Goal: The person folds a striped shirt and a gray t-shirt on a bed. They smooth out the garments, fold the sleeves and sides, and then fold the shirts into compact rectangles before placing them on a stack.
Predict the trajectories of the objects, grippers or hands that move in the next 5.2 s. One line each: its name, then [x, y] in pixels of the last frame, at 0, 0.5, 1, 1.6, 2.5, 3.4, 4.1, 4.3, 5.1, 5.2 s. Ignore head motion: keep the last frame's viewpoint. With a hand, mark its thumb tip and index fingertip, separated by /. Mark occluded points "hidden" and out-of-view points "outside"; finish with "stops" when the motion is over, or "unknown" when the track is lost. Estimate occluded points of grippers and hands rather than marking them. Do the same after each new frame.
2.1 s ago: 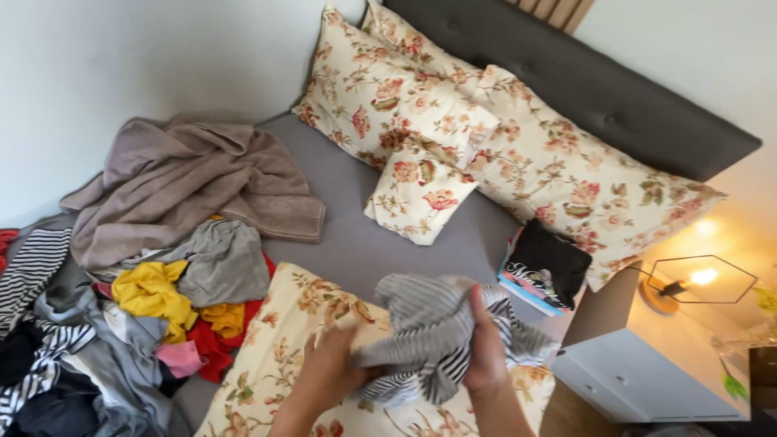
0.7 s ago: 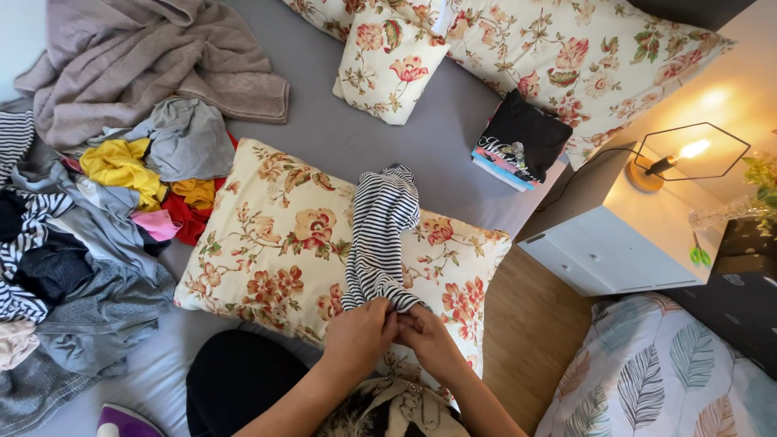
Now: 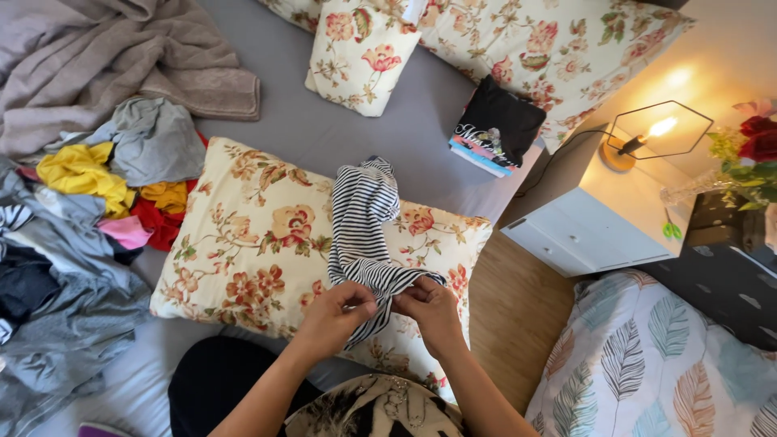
navy and white striped t-shirt: [364, 243] [361, 236] [352, 274] [343, 264] [368, 269] [421, 294] [400, 297] [405, 299] [425, 295] [413, 293]
left hand: [372, 311]/[372, 310] [377, 304]/[377, 301] [234, 249]/[240, 249] [295, 283]/[286, 259] [374, 303]/[396, 287] [393, 278]/[401, 255] [379, 275]/[392, 256] [387, 278]/[396, 258] [412, 282]/[413, 276] [358, 232]/[364, 243]
right hand: [398, 302]/[396, 285] [393, 298]/[383, 297] [437, 271]/[427, 274] [402, 288]/[413, 272] [431, 327]/[430, 291] [453, 297]/[454, 296] [443, 305]/[435, 289] [455, 293]/[441, 285] [450, 310]/[439, 285] [452, 308]/[451, 279]

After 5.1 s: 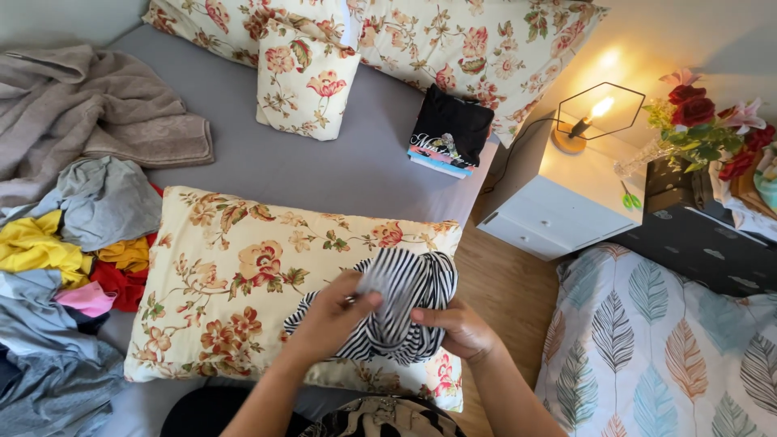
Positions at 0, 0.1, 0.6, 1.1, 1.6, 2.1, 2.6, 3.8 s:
navy and white striped t-shirt: [391, 306] [379, 305] [391, 264] [390, 283] [394, 308] [392, 301] [393, 311] [346, 297]
left hand: [373, 296]/[374, 289] [309, 257]/[319, 266] [290, 229]/[278, 187] [368, 316]/[359, 271] [366, 313]/[371, 285] [368, 304]/[379, 273] [373, 263]/[386, 243] [346, 295]/[344, 277]
right hand: [418, 315]/[407, 292] [422, 312]/[418, 283] [540, 239]/[506, 237] [415, 327]/[405, 309] [449, 312]/[418, 301] [417, 331]/[415, 324] [412, 295]/[423, 275] [410, 312]/[400, 280]

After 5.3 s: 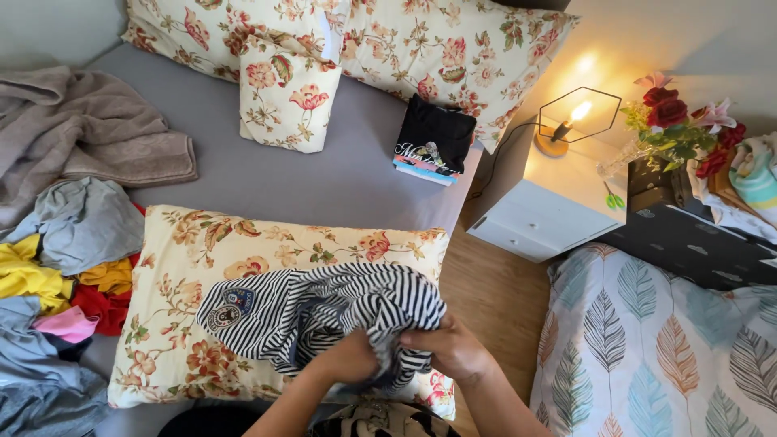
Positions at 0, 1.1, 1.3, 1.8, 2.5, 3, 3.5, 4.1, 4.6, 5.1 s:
navy and white striped t-shirt: [334, 316] [331, 276] [321, 287] [308, 286] [353, 289] [362, 177] [343, 262] [337, 297] [343, 210] [326, 293]
left hand: [378, 352]/[383, 344] [204, 248]/[175, 203] [346, 348]/[332, 330] [342, 328]/[355, 294] [178, 272]/[167, 260] [233, 175]/[261, 171] [152, 307]/[154, 285] [185, 380]/[191, 348] [146, 173]/[115, 163] [128, 328]/[149, 305]
right hand: [409, 341]/[398, 314] [498, 266]/[459, 257] [435, 292]/[413, 285] [406, 335]/[416, 283] [533, 264]/[555, 245] [581, 182]/[558, 171] [551, 305]/[551, 282] [516, 341]/[510, 311] [590, 258]/[606, 247] [439, 414]/[421, 401]

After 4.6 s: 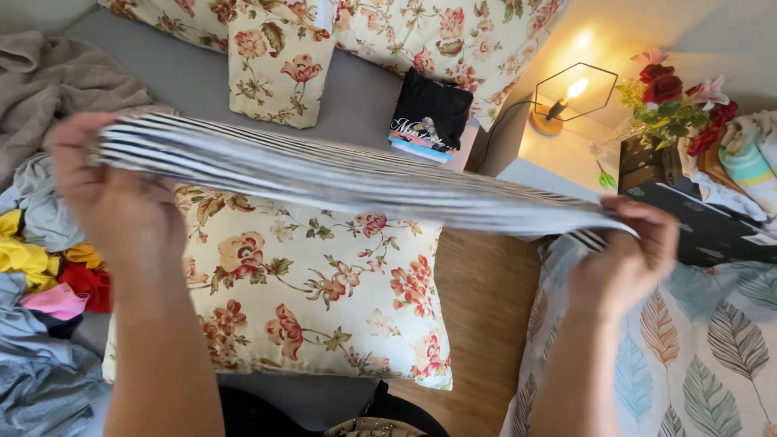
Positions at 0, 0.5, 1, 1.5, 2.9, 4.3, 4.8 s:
navy and white striped t-shirt: [352, 182] [327, 272] [324, 275] [321, 274] [322, 246] [326, 302] [323, 279]
left hand: [140, 141]/[107, 128] [121, 309]/[142, 285] [210, 328]/[203, 312] [179, 323]/[142, 321] [298, 233]/[290, 219] [365, 242]/[365, 235] [344, 204]/[336, 205]
right hand: [597, 234]/[616, 221] [442, 389]/[423, 378] [388, 411]/[398, 401] [381, 342]/[379, 348] [357, 189]/[365, 182] [418, 254]/[405, 227] [386, 190]/[388, 191]

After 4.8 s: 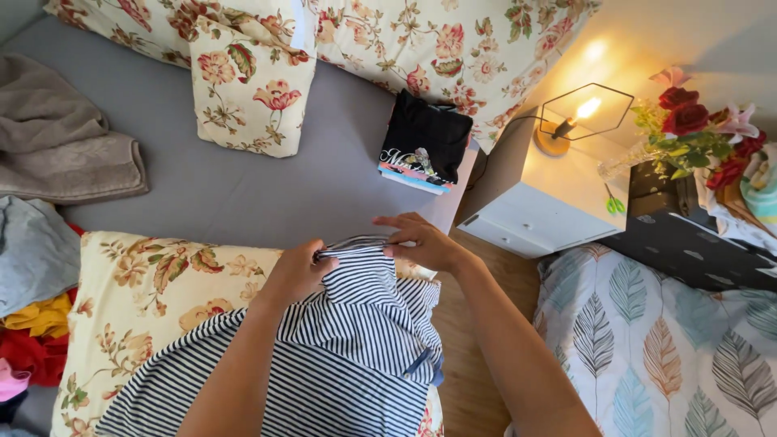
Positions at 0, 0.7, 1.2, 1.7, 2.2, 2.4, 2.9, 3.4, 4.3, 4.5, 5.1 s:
navy and white striped t-shirt: [310, 364] [318, 355] [298, 372] [298, 374] [295, 383] [310, 381] [293, 300] [266, 232] [288, 314] [281, 316] [286, 310]
left hand: [334, 263]/[325, 260] [302, 243]/[297, 215] [273, 358]/[246, 328] [184, 431]/outside outside [191, 433]/outside [17, 225]/[46, 220] outside [139, 392]/[100, 382] [168, 366]/[172, 334] [151, 374]/[143, 363]
right hand: [385, 253]/[387, 250] [347, 227]/[347, 181] [396, 292]/[415, 292] [418, 307]/[429, 285] [415, 289]/[419, 305] [412, 291]/[417, 285] [591, 193]/[562, 187] [617, 277]/[601, 259] [462, 373]/[481, 366] [408, 357]/[415, 338] [367, 321]/[366, 316]

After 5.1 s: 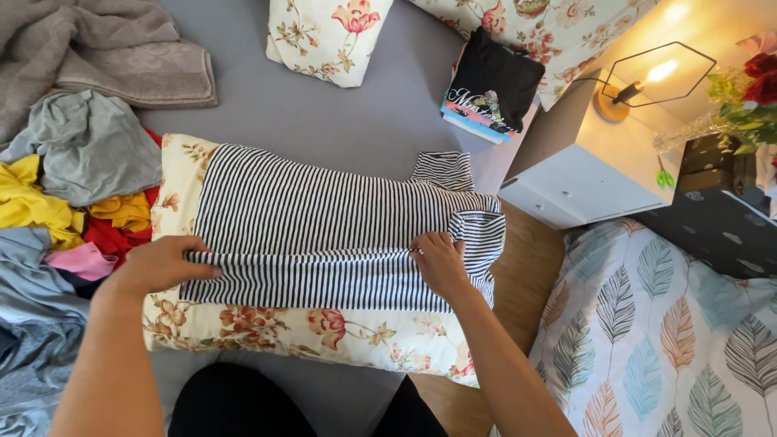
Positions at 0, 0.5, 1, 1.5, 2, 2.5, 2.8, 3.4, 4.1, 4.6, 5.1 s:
navy and white striped t-shirt: [340, 233] [336, 235] [331, 236] [326, 243] [334, 241] [336, 242] [337, 241] [314, 237] [313, 241] [316, 249] [323, 250]
left hand: [215, 274]/[205, 265] [291, 281]/[279, 263] [181, 292]/[189, 313] [152, 293]/[150, 297] [202, 263]/[201, 250] [197, 266]/[205, 258] [197, 256]/[200, 246] [355, 248]/[352, 239] [426, 232]/[423, 231] [430, 260]/[435, 254] [413, 299]/[414, 296]
right hand: [415, 253]/[414, 250] [360, 285]/[365, 259] [399, 316]/[393, 305] [422, 331]/[406, 316] [443, 296]/[437, 282] [417, 270]/[410, 263] [421, 255]/[421, 255] [498, 236]/[491, 224] [464, 226]/[465, 221] [473, 257]/[473, 243] [494, 276]/[473, 289]

